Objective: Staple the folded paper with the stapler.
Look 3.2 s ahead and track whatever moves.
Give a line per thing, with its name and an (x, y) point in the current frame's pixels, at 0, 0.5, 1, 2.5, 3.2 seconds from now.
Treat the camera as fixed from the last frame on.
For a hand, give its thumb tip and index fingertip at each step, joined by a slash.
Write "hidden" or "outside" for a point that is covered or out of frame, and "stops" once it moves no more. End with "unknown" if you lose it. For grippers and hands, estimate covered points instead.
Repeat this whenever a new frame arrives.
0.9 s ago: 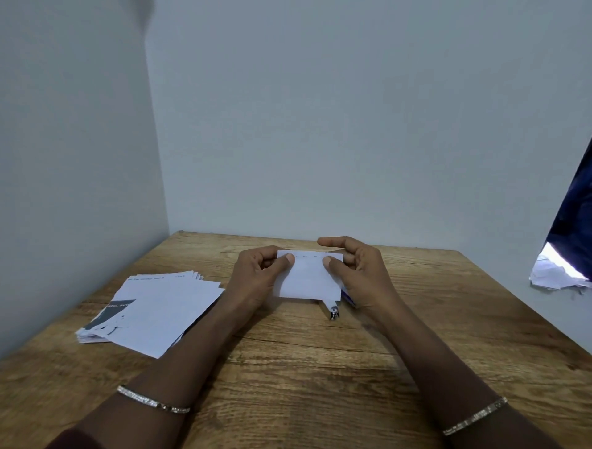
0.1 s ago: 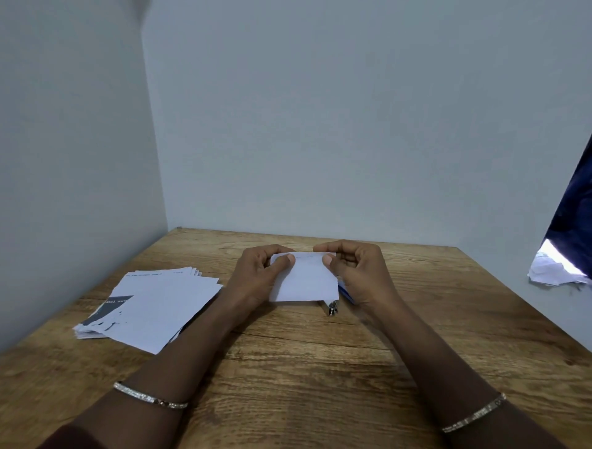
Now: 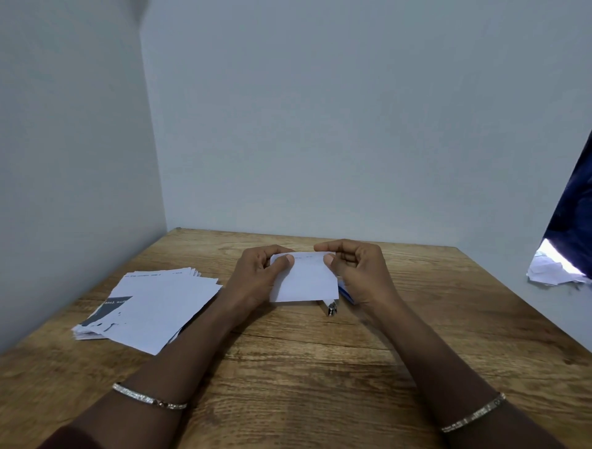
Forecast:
folded white paper: (304, 277) (308, 273) (312, 251) (308, 262) (274, 293)
left hand: (290, 254)/(298, 265) (299, 259)/(297, 259) (281, 250)/(290, 244) (283, 246)/(285, 258) (249, 244)/(254, 253)
right hand: (325, 255)/(316, 246) (308, 259)/(314, 261) (334, 256)/(322, 248) (326, 243)/(326, 245) (260, 308)/(268, 307)

